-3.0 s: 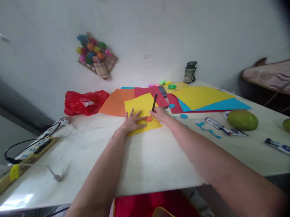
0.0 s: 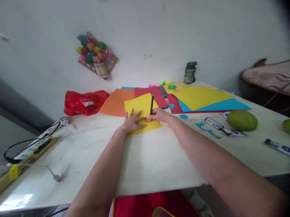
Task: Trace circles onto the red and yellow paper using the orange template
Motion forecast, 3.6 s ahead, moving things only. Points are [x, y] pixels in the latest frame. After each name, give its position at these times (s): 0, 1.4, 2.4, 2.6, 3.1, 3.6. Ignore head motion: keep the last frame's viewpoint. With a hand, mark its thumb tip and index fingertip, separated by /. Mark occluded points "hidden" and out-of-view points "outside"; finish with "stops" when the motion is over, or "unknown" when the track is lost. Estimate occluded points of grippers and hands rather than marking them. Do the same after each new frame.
black pencil: [152, 106] [152, 106] [152, 106] [154, 104] [158, 102] [156, 105]
right hand: [148, 118]/[149, 118] [149, 117]/[152, 118] [148, 117]/[150, 118] [149, 115]/[150, 116] [150, 110]/[151, 113] [150, 110]/[150, 112]

